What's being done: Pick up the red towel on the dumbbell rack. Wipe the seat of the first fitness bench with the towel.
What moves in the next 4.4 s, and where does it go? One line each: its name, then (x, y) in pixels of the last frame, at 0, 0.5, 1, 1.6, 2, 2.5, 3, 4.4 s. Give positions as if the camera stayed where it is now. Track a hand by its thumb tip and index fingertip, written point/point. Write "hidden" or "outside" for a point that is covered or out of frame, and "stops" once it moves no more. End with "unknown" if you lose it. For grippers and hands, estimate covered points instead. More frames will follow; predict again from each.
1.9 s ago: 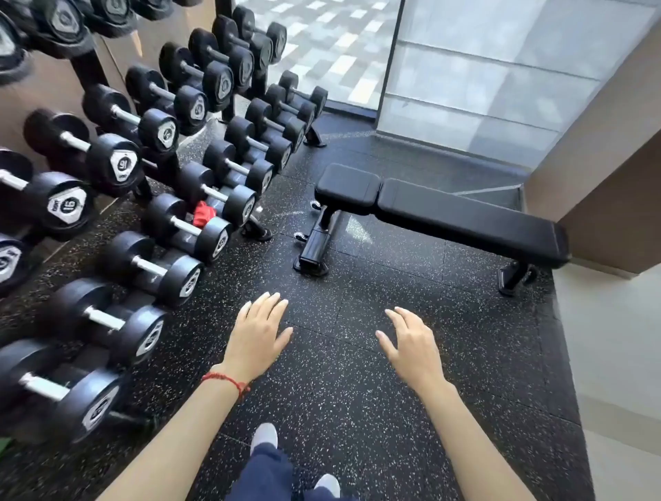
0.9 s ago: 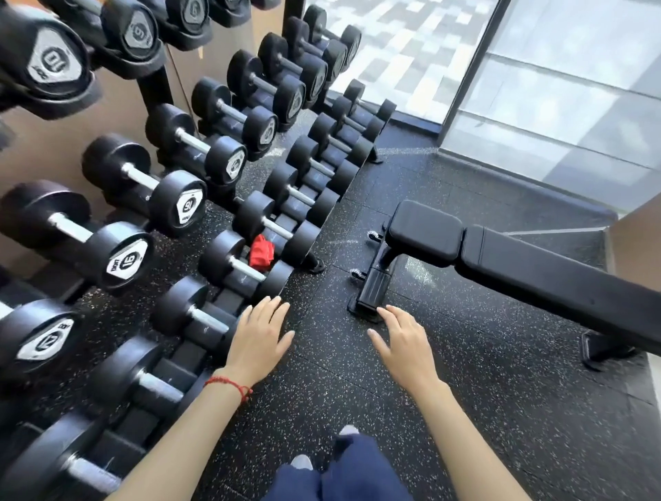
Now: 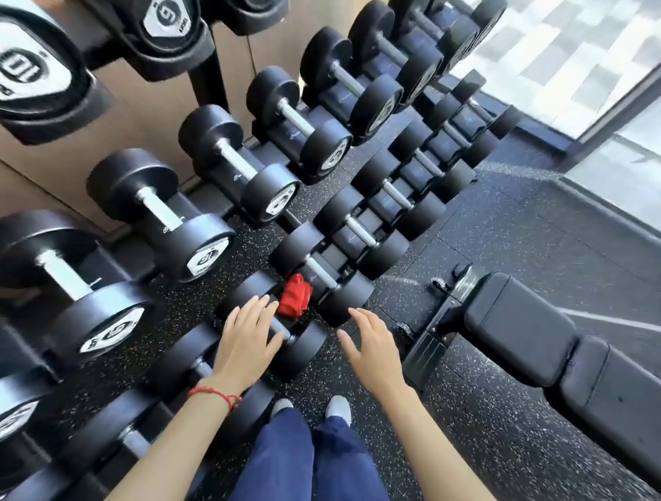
red towel: (295, 296) (295, 296) (295, 296) (291, 294) (289, 294) (290, 295) (297, 297) (490, 348)
left hand: (280, 330)/(270, 311) (279, 303)/(277, 287) (283, 285)/(280, 273) (275, 281)/(272, 273) (275, 280)/(272, 273) (274, 280)/(272, 273) (275, 286)/(273, 278) (456, 325)/(450, 311)
right hand: (339, 328)/(351, 309) (311, 290)/(322, 283) (300, 293)/(309, 285) (291, 286)/(307, 280) (283, 287)/(302, 278) (285, 287)/(302, 279) (291, 290)/(310, 281) (487, 338)/(511, 334)

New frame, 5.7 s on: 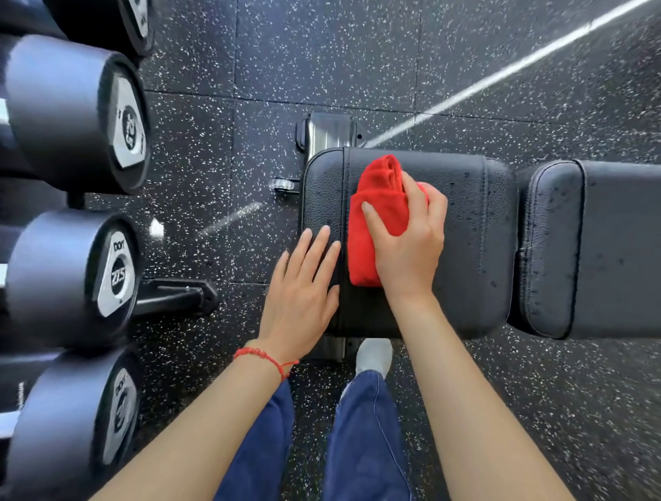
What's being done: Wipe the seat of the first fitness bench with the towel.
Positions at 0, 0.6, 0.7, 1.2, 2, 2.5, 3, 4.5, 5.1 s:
red towel: (379, 219) (405, 301) (411, 301) (438, 220) (461, 203) (482, 315) (507, 208) (575, 220) (620, 306)
left hand: (332, 283)/(332, 242) (350, 283)/(341, 242) (362, 288)/(358, 245) (372, 286)/(369, 244) (393, 267)/(381, 226) (396, 267)/(386, 226) (432, 283)/(424, 242) (491, 282)/(475, 245) (554, 286)/(538, 245)
right hand: (370, 202)/(402, 176) (397, 285)/(423, 260) (404, 284)/(432, 257) (437, 203)/(456, 173) (457, 183)/(473, 156) (478, 298)/(490, 272) (512, 186)/(530, 160) (575, 204)/(586, 176) (617, 289)/(621, 265)

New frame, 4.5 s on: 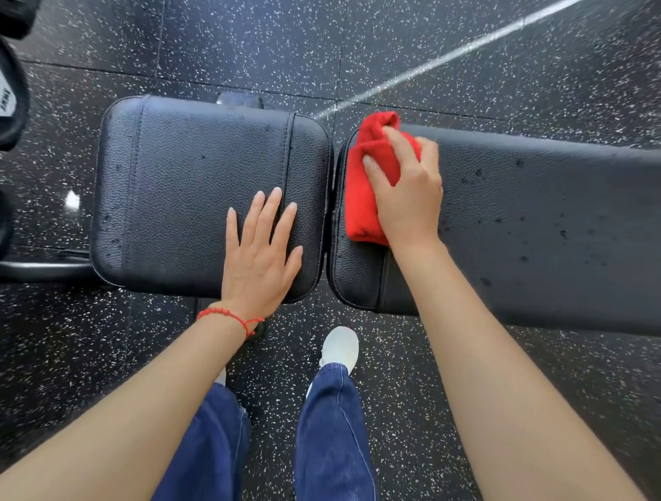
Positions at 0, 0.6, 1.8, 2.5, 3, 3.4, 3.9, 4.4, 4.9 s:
red towel: (376, 178) (418, 272) (480, 162) (502, 266) (542, 203) (562, 258) (592, 235) (615, 264) (644, 227)
left hand: (297, 242)/(288, 204) (365, 251)/(355, 208) (402, 242)/(399, 197) (449, 247)/(439, 205) (457, 242)/(440, 203) (504, 237)/(492, 196) (513, 241)/(498, 200) (551, 250)/(542, 207) (579, 240)/(567, 200)
right hand: (367, 158)/(384, 129) (412, 253)/(425, 229) (476, 141)/(496, 121) (495, 247)/(506, 223) (538, 185)/(551, 161) (557, 237)/(566, 213) (589, 217)/(602, 194) (610, 243)/(618, 218) (639, 211)/(655, 183)

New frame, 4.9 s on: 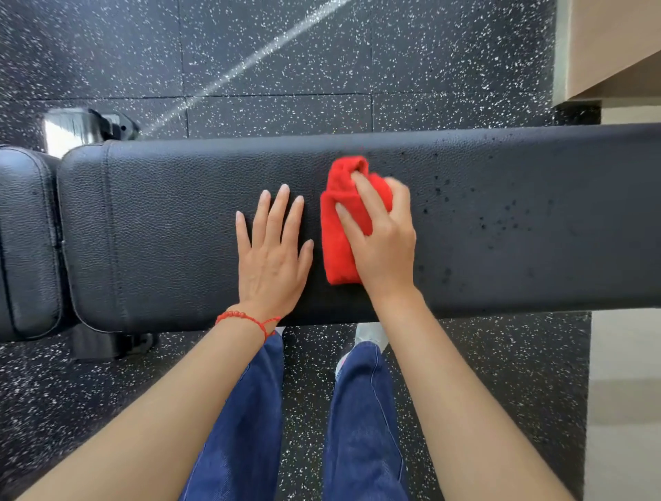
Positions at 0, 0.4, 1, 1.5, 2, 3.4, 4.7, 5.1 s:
red towel: (350, 219) (379, 248) (420, 248) (444, 194) (483, 271) (557, 208) (634, 180) (660, 284)
left hand: (306, 237)/(296, 198) (339, 234)/(332, 195) (340, 232)/(332, 194) (383, 237)/(377, 196) (397, 230)/(378, 194) (479, 228)/(473, 185) (544, 236)/(531, 194) (606, 231)/(602, 186)
right hand: (340, 204)/(353, 173) (370, 229)/(381, 201) (413, 233)/(425, 205) (437, 175)/(451, 148) (478, 255)/(490, 228) (557, 189)/(572, 167) (643, 161)/outside outside

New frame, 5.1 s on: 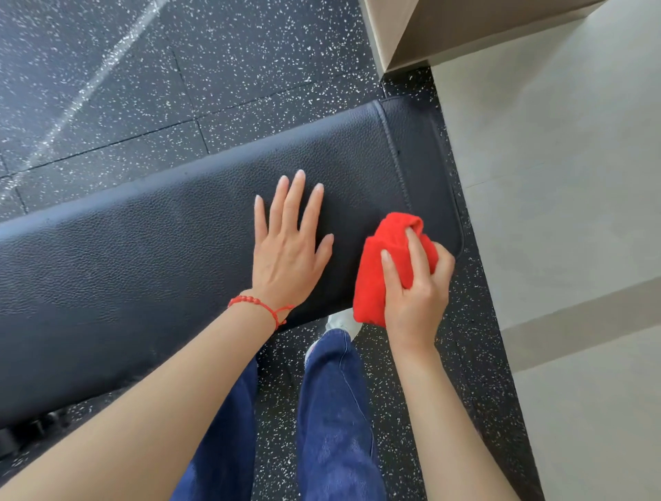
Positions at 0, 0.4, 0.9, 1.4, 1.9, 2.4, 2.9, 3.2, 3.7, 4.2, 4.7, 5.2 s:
red towel: (390, 269) (395, 165) (430, 197) (484, 221) (474, 212) (449, 289) (355, 326) (358, 324) (302, 343) (322, 337) (253, 365) (177, 386)
left hand: (326, 231)/(313, 187) (327, 226)/(313, 186) (348, 221)/(329, 182) (398, 217)/(388, 173) (397, 217)/(389, 172) (396, 220)/(389, 176) (305, 285)/(316, 245) (274, 299)/(289, 258) (271, 294)/(282, 255) (211, 322)/(218, 281) (158, 350)/(168, 311) (113, 360)/(123, 321)
right hand: (388, 252)/(407, 231) (392, 144)/(411, 121) (429, 179)/(447, 157) (480, 201)/(490, 179) (465, 192)/(472, 172) (460, 272)/(478, 265) (368, 313)/(391, 314) (377, 311)/(398, 312) (313, 331)/(336, 327) (328, 325)/(351, 319) (260, 349)/(286, 343) (185, 374)/(217, 364)

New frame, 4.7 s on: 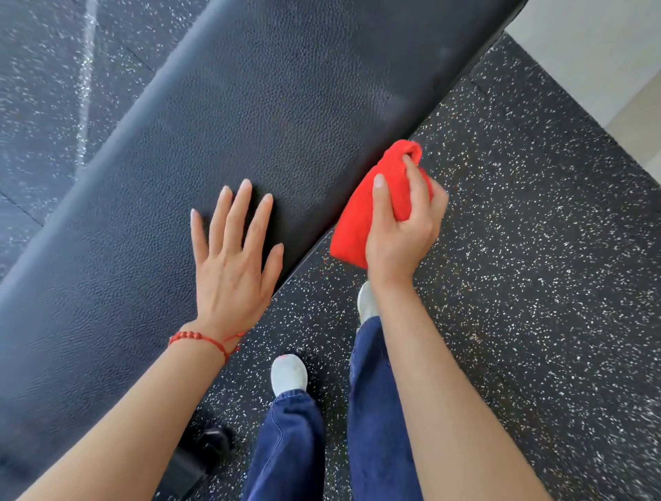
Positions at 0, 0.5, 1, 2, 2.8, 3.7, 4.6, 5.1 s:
red towel: (380, 205) (314, 277) (322, 270) (238, 360) (184, 419) (111, 487) outside outside
left hand: (276, 240)/(263, 195) (239, 276)/(226, 233) (167, 340)/(152, 300) (134, 398)/(115, 362) (81, 469)/(60, 434) outside outside outside
right hand: (379, 176)/(403, 160) (316, 254)/(340, 236) (320, 246)/(346, 232) (241, 338)/(270, 320) (179, 405)/(211, 386) (93, 477)/(101, 456) outside outside

